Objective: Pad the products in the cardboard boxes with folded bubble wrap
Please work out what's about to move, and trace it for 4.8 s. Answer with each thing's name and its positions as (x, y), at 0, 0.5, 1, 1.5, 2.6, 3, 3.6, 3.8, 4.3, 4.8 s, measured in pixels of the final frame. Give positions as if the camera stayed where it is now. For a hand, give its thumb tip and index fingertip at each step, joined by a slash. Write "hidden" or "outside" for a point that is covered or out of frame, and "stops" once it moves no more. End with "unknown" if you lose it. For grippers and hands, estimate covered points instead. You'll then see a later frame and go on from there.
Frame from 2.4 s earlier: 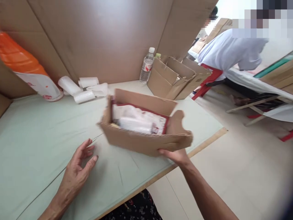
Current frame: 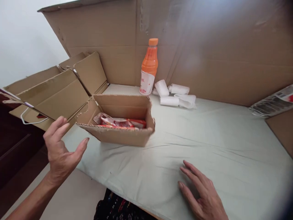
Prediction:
cardboard box with red snack packets: (118, 121) (129, 122) (141, 112) (144, 114) (156, 111) (158, 103) stops
bubble wrap strip: (186, 101) (186, 101) (186, 101) (190, 101) (201, 120) (201, 120) (194, 147) (180, 177) (174, 199) (173, 199)
left hand: (87, 136)/(71, 121) (119, 139)/(113, 132) (135, 130)/(127, 127) (134, 130)/(128, 127) (132, 129)/(129, 123) (130, 128)/(124, 113) (138, 152)/(143, 142) (149, 191)/(167, 182) (145, 208)/(156, 215) outside
right hand: (181, 181)/(179, 168) (151, 159)/(158, 137) (190, 115)/(186, 109) (189, 108)/(189, 105) (171, 132)/(171, 125) (193, 133)/(188, 128) (184, 159)/(181, 156) (182, 193)/(177, 182) (177, 178)/(174, 175) (176, 143)/(170, 144)

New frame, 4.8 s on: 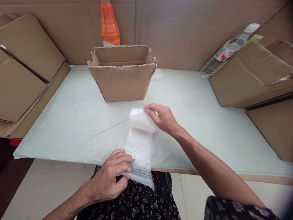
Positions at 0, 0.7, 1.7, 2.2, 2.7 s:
bubble wrap strip: (140, 145) (137, 126) (129, 120) (133, 128) (130, 140)
left hand: (125, 173)/(131, 176) (130, 136)/(135, 125) (126, 138)/(126, 129) (124, 138)/(126, 130) (128, 144)/(121, 129)
right hand: (146, 108)/(142, 111) (148, 150)/(145, 142) (139, 140)/(134, 137) (139, 145)/(136, 139) (141, 144)/(139, 134)

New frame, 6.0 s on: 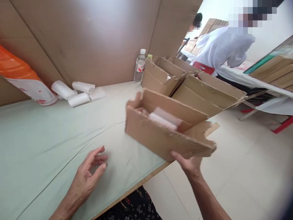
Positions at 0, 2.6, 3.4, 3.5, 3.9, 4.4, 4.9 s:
cardboard box with purple tissue packs: hidden outside (25, 124) (27, 125) (20, 128) (11, 125) (11, 125)
flat bubble wrap sheet: (97, 94) (97, 94) (97, 94) (97, 94) (94, 89) (94, 108) (70, 162)
left hand: (103, 161)/(101, 148) outside (30, 151)/(17, 150) (31, 149)/(19, 149) (32, 151)/(18, 153) (14, 174)/outside (67, 181)/(71, 168)

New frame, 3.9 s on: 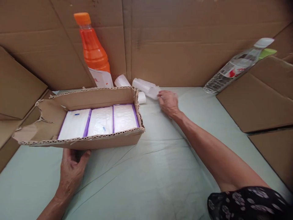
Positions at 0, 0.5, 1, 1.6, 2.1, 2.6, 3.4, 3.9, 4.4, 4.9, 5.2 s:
cardboard box with purple tissue packs: (87, 122) (89, 130) (89, 130) (89, 130) (89, 130) (89, 130) (89, 130) (89, 130) (89, 130) (119, 133) (190, 121)
flat bubble wrap sheet: (153, 93) (188, 141) outside (127, 186) (131, 192) (131, 192) (120, 140) (119, 138) (127, 138) (125, 124) (196, 108)
left hand: (89, 147)/(80, 144) (78, 181)/(46, 169) outside (103, 204)/(99, 174) (69, 157)/(56, 138) (92, 182)/(87, 162) (9, 170)/(46, 143) (80, 154)/(91, 143) unknown
right hand: (160, 98)/(157, 97) (220, 127)/(214, 127) (160, 214)/(159, 205) (153, 174)/(149, 151) (145, 154)/(144, 130) (169, 168)/(168, 149) (201, 145)/(175, 128) (163, 132)/(171, 141) (174, 130)/(170, 138) (170, 169)/(168, 100) (209, 144)/(246, 112)

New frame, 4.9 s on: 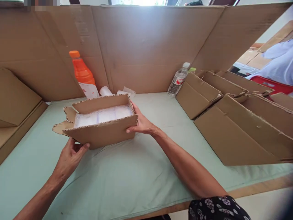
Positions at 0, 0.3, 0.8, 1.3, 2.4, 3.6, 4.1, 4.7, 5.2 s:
cardboard box with purple tissue packs: (101, 122) (148, 110) (184, 96) (190, 96) (178, 96) stops
cardboard box with white carton: (16, 98) hidden hidden hidden outside (86, 128) (103, 131) (85, 126) (98, 117)
flat bubble wrap sheet: (104, 116) (150, 102) (183, 88) (189, 88) hidden hidden hidden hidden hidden
rolled bubble wrap piece: (106, 92) (106, 92) (106, 92) (106, 92) (106, 92) (106, 92) (105, 93) (141, 104) (141, 104)
rolled bubble wrap piece: (117, 102) (117, 102) (117, 102) (117, 102) (117, 102) (117, 102) (117, 102) (117, 102) (124, 99)
left hand: (91, 141)/(85, 137) (119, 129)/(110, 116) (162, 126)/(160, 112) (177, 120)/(173, 106) outside (77, 148)/(69, 144) (78, 153)/(77, 151) (73, 152)/(69, 153) (85, 140)/(82, 140)
right hand: (127, 132)/(130, 98) (154, 121)/(173, 101) (181, 120)/(192, 114) (182, 122)/(179, 123) (151, 132)/(151, 125) (119, 131)/(114, 123) (105, 91)/(107, 90) (122, 138)/(123, 126) (129, 129)/(125, 122)

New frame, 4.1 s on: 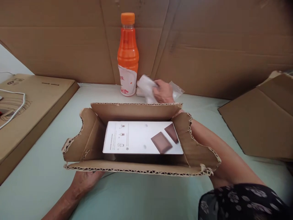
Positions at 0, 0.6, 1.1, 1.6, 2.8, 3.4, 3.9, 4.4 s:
cardboard box with white carton: (140, 142) (122, 132) (136, 121) (134, 118) (146, 126) stops
rolled bubble wrap piece: (147, 87) (223, 125) stops
rolled bubble wrap piece: (158, 103) (158, 103) (172, 102) (189, 100) (157, 186) (161, 192) (150, 216) outside
left hand: (105, 161)/(103, 153) (102, 161)/(95, 158) (116, 148)/(112, 144) (116, 148)/(112, 144) (157, 190)/(152, 165) (151, 189)/(148, 169) (157, 204)/(156, 180) (157, 200)/(156, 185)
right hand: (150, 85)/(152, 84) (172, 170)/(169, 145) (180, 155)/(173, 139) (199, 109)/(194, 102) (224, 187)/(210, 178) (204, 177)/(197, 178) outside/(155, 190) outside

